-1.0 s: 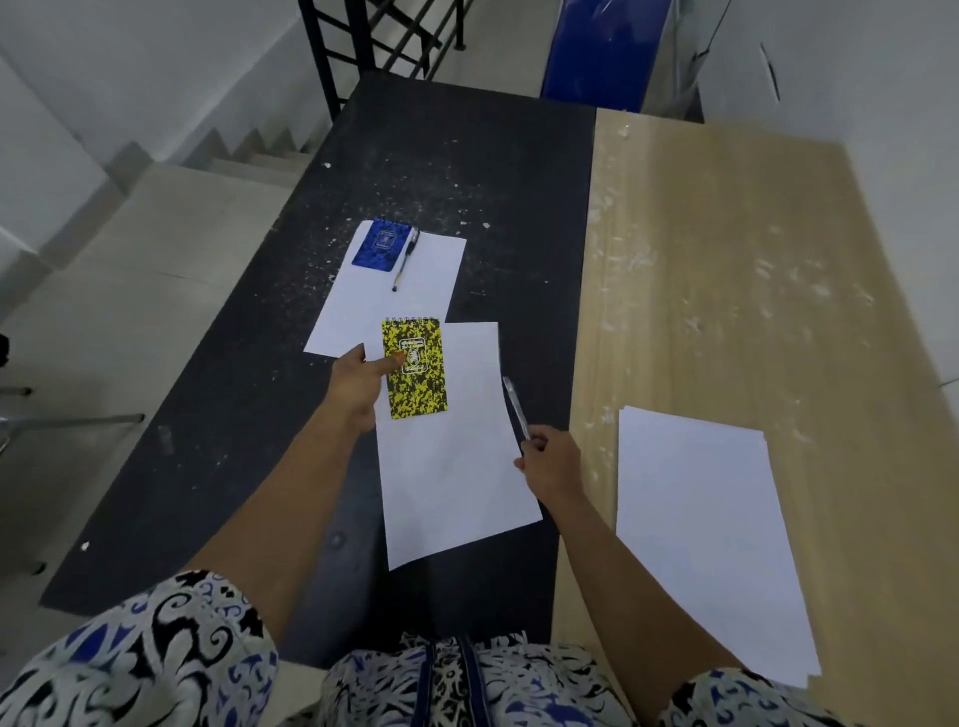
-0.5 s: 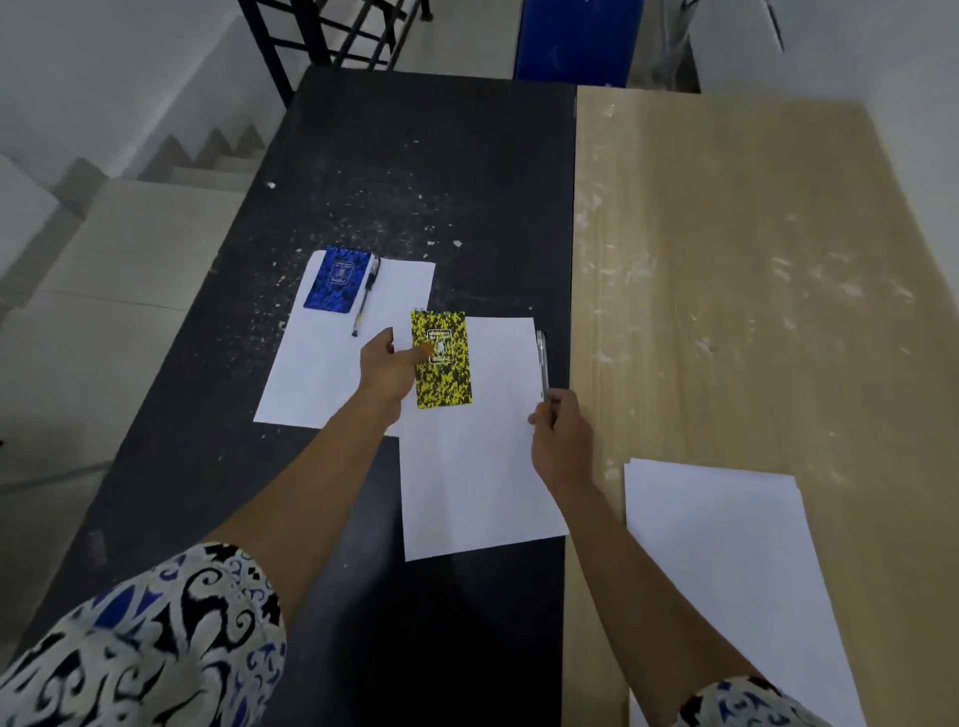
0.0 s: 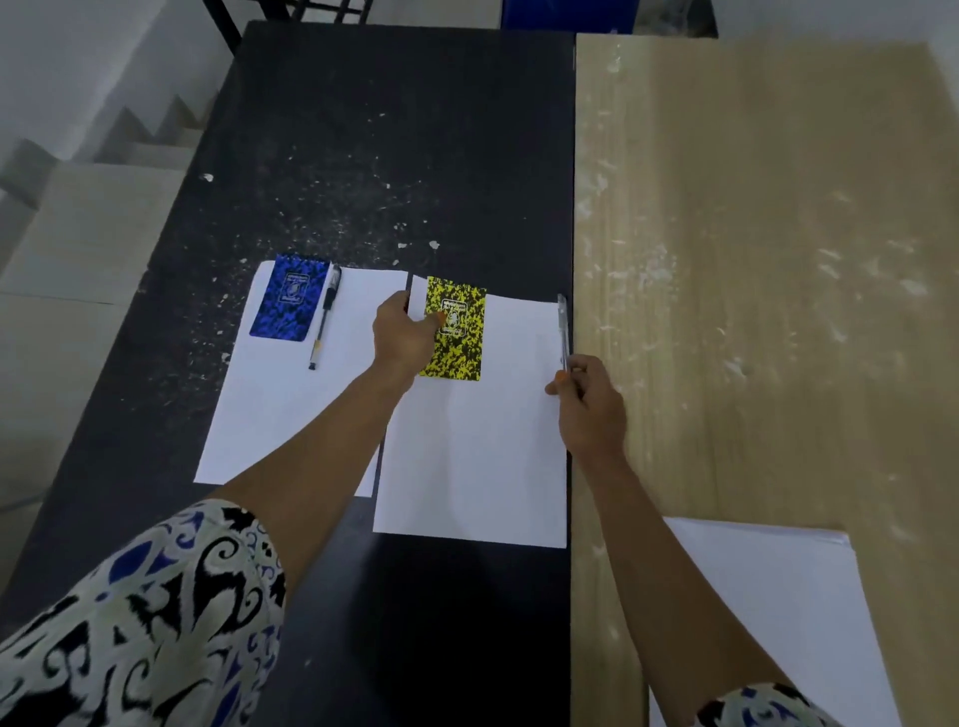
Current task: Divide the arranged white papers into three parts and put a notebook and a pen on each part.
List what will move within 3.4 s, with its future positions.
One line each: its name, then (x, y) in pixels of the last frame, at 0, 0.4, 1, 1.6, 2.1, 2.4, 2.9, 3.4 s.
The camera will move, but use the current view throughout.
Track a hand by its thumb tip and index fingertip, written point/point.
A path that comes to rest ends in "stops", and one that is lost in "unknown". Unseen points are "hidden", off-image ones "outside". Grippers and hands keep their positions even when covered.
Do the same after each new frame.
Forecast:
white paper sheet: (477, 412) (486, 403) (492, 387) stops
yellow patterned notebook: (454, 330) (466, 320) (466, 312) stops
clear pen with black cap: (565, 342) (591, 339) (553, 331) (513, 320) stops
left hand: (442, 312)/(432, 308) (470, 310)/(416, 267) (490, 341)/(476, 302) (488, 341)/(476, 305) (487, 339)/(475, 303) (482, 346)/(469, 312) (540, 452)/(530, 417) (654, 622)/(638, 568)
right hand: (564, 375)/(562, 365) (588, 365)/(583, 354) (546, 359)/(550, 354) (506, 341)/(519, 324) (500, 337)/(513, 320) (503, 344)/(521, 328) (590, 459)/(597, 445) (746, 628)/(752, 608)

